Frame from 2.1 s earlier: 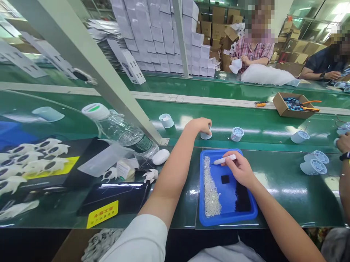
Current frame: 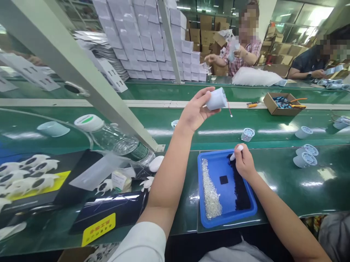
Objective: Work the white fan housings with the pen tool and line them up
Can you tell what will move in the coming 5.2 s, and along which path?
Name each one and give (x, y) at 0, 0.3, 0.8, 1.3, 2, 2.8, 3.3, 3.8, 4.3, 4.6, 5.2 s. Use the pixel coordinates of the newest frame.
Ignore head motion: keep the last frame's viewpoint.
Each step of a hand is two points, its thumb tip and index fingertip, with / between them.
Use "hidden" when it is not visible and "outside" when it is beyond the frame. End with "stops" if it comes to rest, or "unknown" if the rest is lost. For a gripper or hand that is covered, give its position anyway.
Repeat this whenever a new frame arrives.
white pen tool: (236, 153) (234, 153) (231, 157) (229, 159) (232, 162) (230, 164) (232, 163) (227, 168) (255, 142) stops
white fan housing: (217, 100) (212, 97) (214, 99) (217, 103) (218, 104) (220, 107) (220, 108) (223, 108) (238, 123) (239, 124) (241, 124)
left hand: (212, 92)/(216, 89) (208, 86)/(210, 86) (214, 88)/(208, 95) (216, 91)/(214, 98) (214, 91)/(215, 96) (218, 95)/(216, 100) (220, 96)/(215, 101) (223, 99)/(219, 103) (237, 118)/(236, 118) (239, 119)/(236, 120) (241, 120)/(239, 120)
right hand: (236, 148)/(234, 154) (233, 150)/(232, 155) (230, 154)/(229, 157) (228, 158)/(228, 160) (230, 159)/(229, 163) (227, 162)/(228, 164) (229, 163)/(228, 164) (225, 166)/(225, 168) (255, 146)/(255, 140) stops

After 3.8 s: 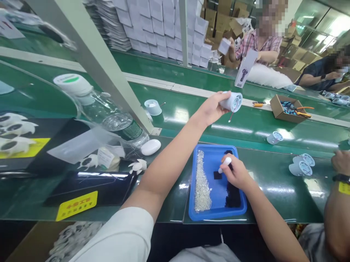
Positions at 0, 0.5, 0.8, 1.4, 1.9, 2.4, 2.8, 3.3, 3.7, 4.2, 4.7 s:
white pen tool: (224, 165) (258, 144) (256, 144) (257, 144) (244, 150) (246, 141) (243, 147) (221, 150) (219, 150) (230, 148) (235, 146)
white fan housing: (232, 102) (244, 121) (245, 122) (247, 123) (253, 133) (229, 109) (232, 123) (217, 118) stops
white fan housing: (178, 109) (178, 109) (178, 109) (178, 109) (178, 109) (178, 109) (178, 109) (227, 92) (216, 81) (204, 72) (211, 77)
left hand: (233, 92)/(228, 96) (243, 115)/(242, 116) (245, 118)/(242, 117) (247, 119)/(245, 118) (252, 110)/(236, 128) (232, 115)/(225, 107) (228, 128)/(231, 122) (227, 86)/(224, 93) (227, 72)/(218, 83) (222, 63)/(221, 70) (224, 65)/(222, 73)
right hand: (223, 164)/(222, 165) (257, 148)/(258, 142) (255, 148)/(255, 142) (256, 148)/(256, 143) (243, 151)/(234, 148) (245, 144)/(240, 141) (241, 145)/(240, 145) (220, 148)/(219, 148) (220, 148)/(218, 148) (229, 145)/(230, 148) (234, 142)/(233, 147)

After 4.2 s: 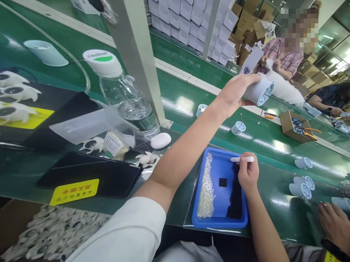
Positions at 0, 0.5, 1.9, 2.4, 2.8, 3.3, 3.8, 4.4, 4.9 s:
white pen tool: (242, 159) (246, 158) (243, 162) (237, 167) (253, 170) (270, 161) (262, 161) (254, 155) (247, 159)
white fan housing: (259, 90) (258, 94) (262, 120) (261, 117) (263, 128) (272, 138) (282, 148) (271, 129) (242, 129)
left hand: (260, 76)/(257, 82) (261, 78)/(255, 84) (264, 111)/(258, 111) (264, 107)/(256, 108) (263, 121)/(260, 124) (272, 133)/(263, 131) (277, 130)/(261, 139) (269, 133)/(261, 120) (236, 133)/(238, 132)
right hand: (242, 157)/(240, 159) (247, 155)/(243, 158) (243, 161)/(238, 159) (234, 167)/(232, 168) (253, 173)/(249, 168) (272, 164)/(268, 157) (262, 165)/(247, 159) (253, 161)/(249, 154) (249, 157)/(245, 156)

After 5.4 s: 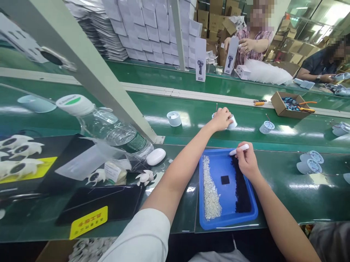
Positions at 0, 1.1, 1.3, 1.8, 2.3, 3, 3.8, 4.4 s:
white pen tool: (239, 150) (231, 171) (245, 161) (262, 145) (264, 146) (234, 168) (258, 149) (263, 145)
white fan housing: (215, 116) (234, 100) (240, 104) (270, 118) (272, 120) (240, 109) (247, 112) (278, 124)
left hand: (232, 120)/(228, 121) (235, 85)/(229, 94) (239, 95)/(233, 99) (250, 112)/(244, 113) (253, 112)/(248, 115) (238, 90)/(233, 99) (242, 100)/(239, 105) (253, 113)/(248, 116)
right hand: (237, 148)/(237, 149) (227, 170)/(228, 170) (244, 162)/(242, 159) (265, 148)/(261, 142) (267, 148)/(263, 143) (228, 164)/(230, 168) (257, 156)/(258, 152) (263, 148)/(261, 142)

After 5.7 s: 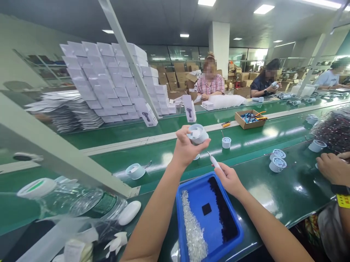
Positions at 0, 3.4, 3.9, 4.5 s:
white pen tool: (215, 164) hidden (216, 175) (213, 177)
white fan housing: (197, 134) (202, 154) stops
white fan housing: (196, 156) hidden (206, 154) (185, 126)

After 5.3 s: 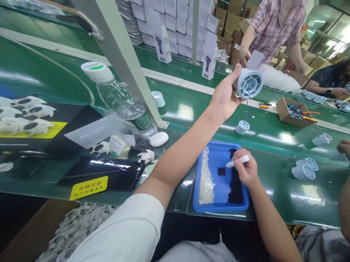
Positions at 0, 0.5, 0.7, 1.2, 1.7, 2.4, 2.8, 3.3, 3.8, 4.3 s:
white pen tool: (237, 162) (267, 148) (267, 145) (267, 146) (252, 144) (258, 148) hidden hidden hidden (279, 185)
white fan housing: (249, 83) (253, 119) (251, 125) (254, 127) (260, 128) (265, 132) (298, 147) (289, 150) (284, 146) (295, 154)
left hand: (239, 64)/(244, 72) (255, 107)/(251, 114) (253, 110)/(250, 116) (258, 114)/(252, 120) (262, 112)/(249, 122) (271, 110)/(253, 125) (307, 142)/(280, 161) (309, 148)/(280, 152) (300, 146)/(280, 143) (322, 143)/(285, 143)
right hand: (232, 159)/(232, 163) (267, 150)/(267, 147) (266, 146)/(268, 145) (265, 146)/(266, 145) (248, 147)/(240, 143) (259, 149)/(245, 148) (258, 168)/(246, 168) (257, 163)/(245, 164) (258, 157)/(246, 157) (292, 178)/(266, 181)

